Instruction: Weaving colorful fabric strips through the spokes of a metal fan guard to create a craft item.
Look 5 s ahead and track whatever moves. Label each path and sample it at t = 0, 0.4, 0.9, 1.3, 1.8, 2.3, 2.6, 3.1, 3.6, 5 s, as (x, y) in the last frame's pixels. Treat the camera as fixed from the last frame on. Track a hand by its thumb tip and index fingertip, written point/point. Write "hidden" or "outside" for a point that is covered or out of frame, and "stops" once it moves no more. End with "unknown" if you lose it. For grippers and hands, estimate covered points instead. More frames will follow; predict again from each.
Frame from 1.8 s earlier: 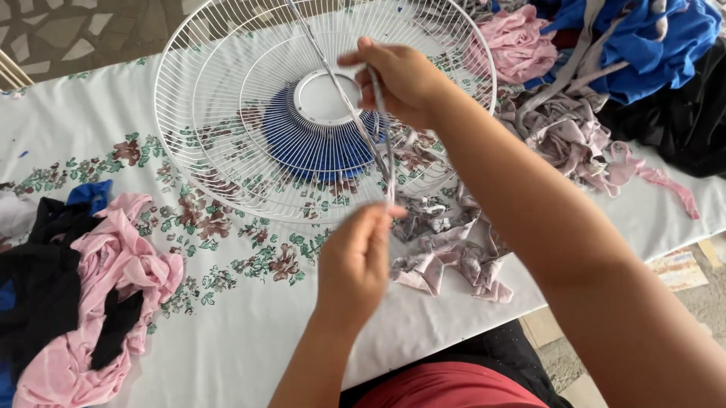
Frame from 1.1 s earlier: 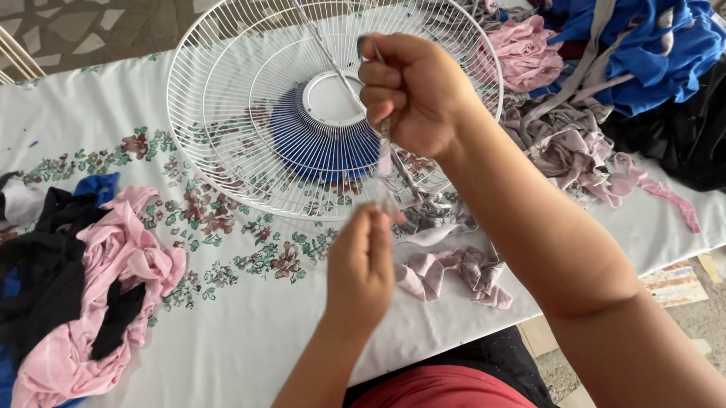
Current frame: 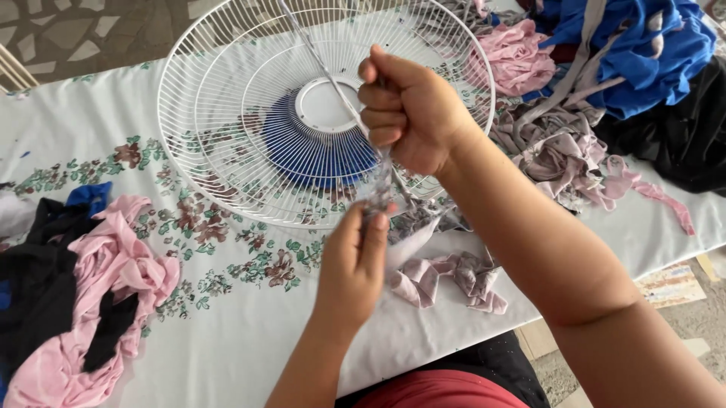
long grey fabric strip: (383, 181) (420, 185) (351, 184) (383, 183) (405, 188) (384, 202) (408, 209) (354, 202) (385, 164) (396, 177)
left hand: (385, 219)/(401, 210) (431, 284)/(420, 292) (356, 197)/(370, 202) (391, 259)/(417, 266) (417, 266)/(433, 268) (404, 247)/(406, 228) (431, 306)/(446, 311) (358, 235)/(380, 232) (373, 259)/(394, 252) (404, 265)/(418, 272)
right hand: (380, 45)/(378, 80) (397, 15)/(393, 37) (358, 154)/(360, 191) (367, 29)/(368, 60) (351, 65)/(356, 97) (380, 92)/(362, 132) (373, 28)/(366, 53) (350, 155)/(355, 165) (431, 49)/(429, 127) (389, 15)/(395, 40)

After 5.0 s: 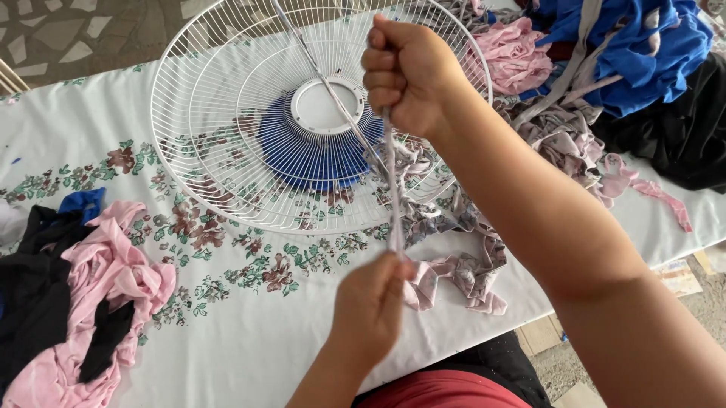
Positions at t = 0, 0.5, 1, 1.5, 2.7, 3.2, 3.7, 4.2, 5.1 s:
long grey fabric strip: (392, 181) (367, 189) (351, 163) (377, 194) (405, 204) (391, 196) (441, 148) (514, 130) (430, 204)
left hand: (402, 270)/(416, 277) (378, 265)/(391, 269) (355, 242)/(369, 220) (396, 291)/(405, 299) (429, 251)/(417, 234) (365, 233)/(360, 225) (431, 263)/(413, 221) (356, 259)/(364, 227) (362, 258)/(382, 240)
right hand: (382, 18)/(389, 43) (365, 64)/(377, 87) (373, 48)/(373, 93) (355, 37)/(359, 67) (425, 146)/(410, 180) (398, 252)/(382, 240) (459, 174)/(438, 182) (639, 265)/(653, 277) (438, 132)/(429, 131)

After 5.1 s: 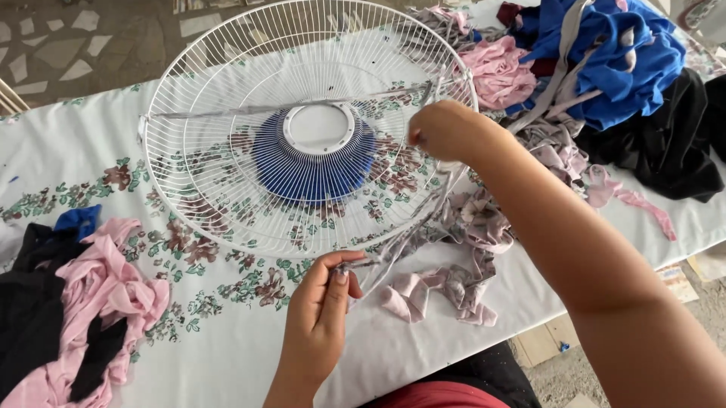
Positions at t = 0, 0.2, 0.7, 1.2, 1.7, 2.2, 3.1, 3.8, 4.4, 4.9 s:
white wire fan guard: (313, 127) (313, 127) (313, 127) (313, 127) (313, 127) (313, 127) (313, 127) (313, 127) (303, 137) (306, 139)
long grey fabric strip: (414, 221) (388, 245) (352, 182) (362, 190) (363, 191) (365, 193) (343, 180) (349, 172) (368, 151) (366, 151)
left hand: (345, 278)/(365, 259) (356, 287)/(371, 268) (346, 290)/(342, 262) (367, 297)/(360, 280) (358, 292)/(356, 282) (368, 300)/(364, 274) (343, 291)/(342, 281) (360, 294)/(342, 259) (350, 282)/(353, 259) (348, 267)/(355, 269)
right hand: (422, 150)/(413, 148) (385, 227)/(371, 234) (345, 261)/(329, 244) (383, 276)/(368, 263) (385, 265)/(374, 256) (374, 288)/(371, 269) (372, 187)/(359, 180) (392, 261)/(372, 266) (405, 183)/(391, 175) (403, 194)/(395, 183)

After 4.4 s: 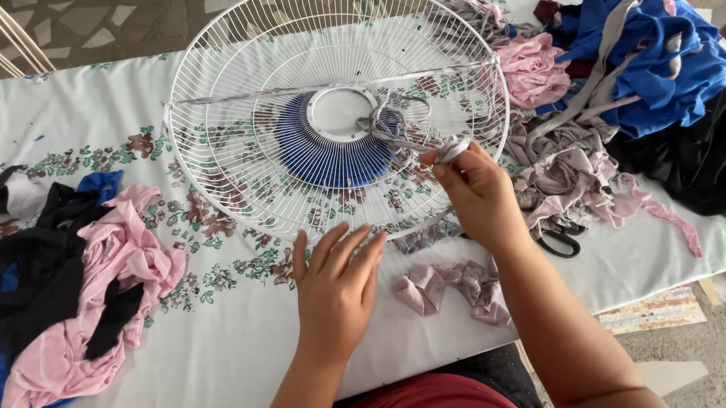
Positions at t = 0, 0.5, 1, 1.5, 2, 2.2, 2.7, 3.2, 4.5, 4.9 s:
long grey fabric strip: (403, 134) (400, 134) (399, 135) (397, 133) (394, 134) (395, 141) (388, 145) (393, 147) (378, 150) (370, 171)
left hand: (373, 262)/(379, 240) (370, 249)/(376, 252) (376, 248)/(388, 251) (381, 249)/(388, 249) (382, 249)/(390, 247) (382, 249)/(389, 249) (386, 254)/(389, 253) (411, 284)/(410, 276) (373, 204)/(366, 204) (377, 249)/(386, 246)
right hand: (437, 170)/(423, 160) (433, 180)/(425, 169) (433, 181)/(427, 170) (440, 169)/(435, 158) (412, 193)/(406, 182) (395, 217)/(404, 216) (390, 235)/(395, 230) (405, 253)/(401, 268) (421, 271)/(425, 282) (406, 319)/(420, 315)

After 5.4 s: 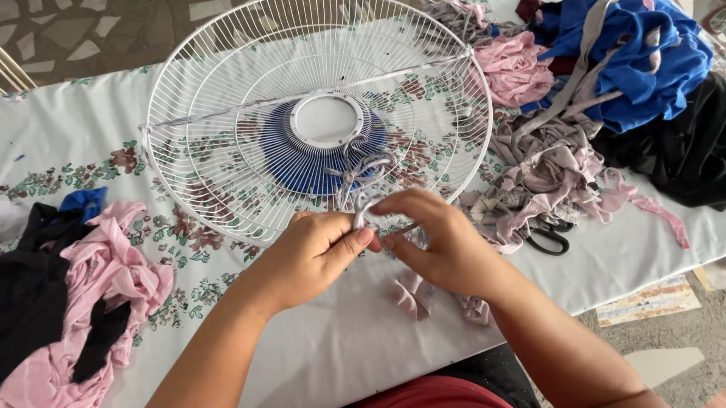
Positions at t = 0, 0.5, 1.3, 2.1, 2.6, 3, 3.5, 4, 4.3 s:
white wire fan guard: (321, 121) (320, 121) (320, 119) (320, 119) (328, 118) (337, 134) (338, 129) (383, 165) (387, 171)
long grey fabric strip: (357, 181) (358, 180) (360, 167) (345, 182) (320, 183) (290, 177) (290, 177) (290, 177) (357, 100)
left hand: (372, 230)/(344, 267) (364, 252)/(364, 223) (380, 220)/(366, 196) (343, 281)/(346, 252) (341, 278)/(348, 270) (279, 279)/(255, 257) (208, 240)/(188, 226) (341, 276)/(309, 294) (352, 306)/(332, 294)
right hand: (386, 242)/(379, 209) (380, 244)/(378, 243) (391, 279)/(399, 281) (478, 196)/(462, 172) (427, 225)/(424, 212) (373, 312)/(341, 298) (420, 271)/(397, 255) (377, 166)/(358, 167) (352, 147)/(345, 116)

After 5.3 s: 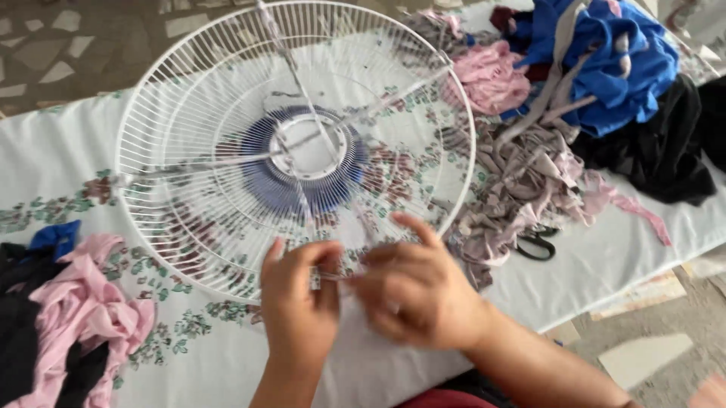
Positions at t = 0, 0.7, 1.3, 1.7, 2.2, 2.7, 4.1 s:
long grey fabric strip: (309, 142) (314, 161) (264, 195) (262, 127) (274, 113) (270, 125) (346, 210)
left hand: (330, 268)/(329, 243) (367, 282)/(362, 260) (275, 241)/(145, 194) (319, 264)/(321, 245) (330, 262)/(331, 253) (334, 246)/(280, 209) (394, 319)/(405, 301)
right hand: (369, 287)/(351, 272) (495, 212)/(489, 203) (300, 186)/(280, 179) (269, 102)/(260, 106) (293, 111)/(281, 116) (286, 158)/(293, 151) outside

